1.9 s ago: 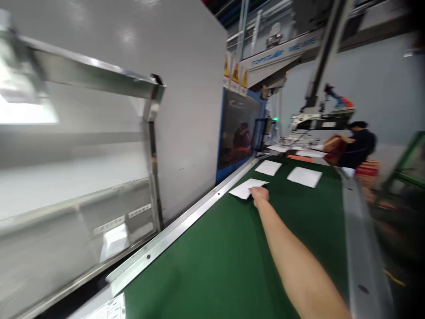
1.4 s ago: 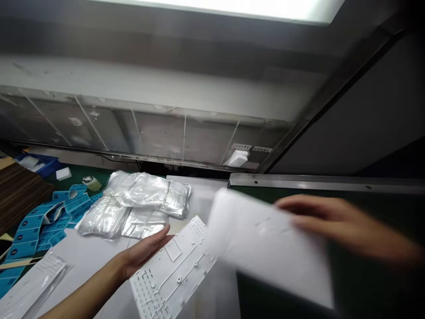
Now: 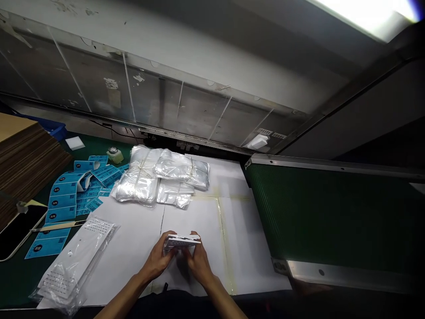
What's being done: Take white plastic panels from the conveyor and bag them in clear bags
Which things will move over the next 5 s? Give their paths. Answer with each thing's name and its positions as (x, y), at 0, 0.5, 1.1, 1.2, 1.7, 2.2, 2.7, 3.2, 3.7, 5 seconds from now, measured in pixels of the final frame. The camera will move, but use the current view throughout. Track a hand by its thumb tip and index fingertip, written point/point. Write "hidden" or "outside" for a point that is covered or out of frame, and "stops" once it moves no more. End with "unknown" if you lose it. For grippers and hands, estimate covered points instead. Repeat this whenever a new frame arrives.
white slotted plastic panel: (182, 238) (200, 250) (211, 262) (210, 259) (210, 263) (211, 261) (195, 215) (196, 214) (198, 219) (213, 232)
clear plastic bag: hidden hidden hidden hidden hidden hidden (180, 192) (180, 191) (179, 193) (163, 207)
left hand: (177, 246)/(177, 234) (184, 214)/(184, 212) (185, 206)/(182, 204) (185, 205)/(182, 203) (185, 205)/(182, 204) (186, 199)/(183, 201) (184, 192)/(182, 195) (182, 192)/(183, 190) (185, 197)/(182, 198) (170, 192)/(170, 184)
right hand: (187, 249)/(191, 234) (208, 246)/(209, 240) (220, 258)/(219, 254) (218, 255)/(217, 250) (216, 261)/(215, 255) (216, 255)/(215, 249) (199, 216)/(199, 212) (200, 214)/(200, 211) (201, 219)/(201, 216) (218, 229)/(211, 227)

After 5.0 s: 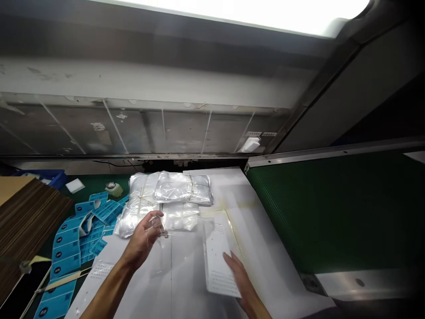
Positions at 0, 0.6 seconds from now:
white slotted plastic panel: (219, 259) outside
clear plastic bag: (158, 244) (219, 246)
left hand: (163, 224)/(163, 215) (207, 230)/(201, 222)
right hand: (225, 252)/(219, 249) outside/(211, 313)

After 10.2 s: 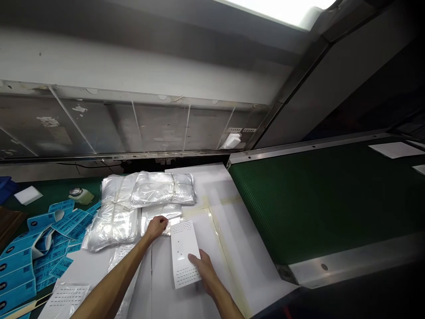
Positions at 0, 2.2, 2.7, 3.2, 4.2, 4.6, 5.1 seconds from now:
white slotted plastic panel: (185, 253) hidden (199, 317) outside outside outside outside
clear plastic bag: (163, 220) (184, 261) (166, 250) (187, 264) (184, 288) (169, 300) outside
left hand: (170, 219)/(168, 224) (166, 258)/(169, 250) (150, 265)/(161, 271) (156, 266)/(171, 267) outside/(162, 317) outside unknown

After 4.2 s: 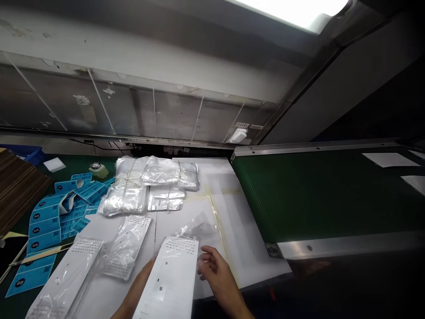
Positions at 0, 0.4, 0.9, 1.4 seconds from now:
white slotted plastic panel: (169, 284) (164, 292) (160, 280) (157, 270)
clear plastic bag: (187, 241) (174, 249) (168, 267) (162, 289)
left hand: (166, 258)/(168, 258) (155, 265)/(161, 269) unknown
right hand: (202, 259)/(200, 252) (191, 274)/(191, 285) unknown

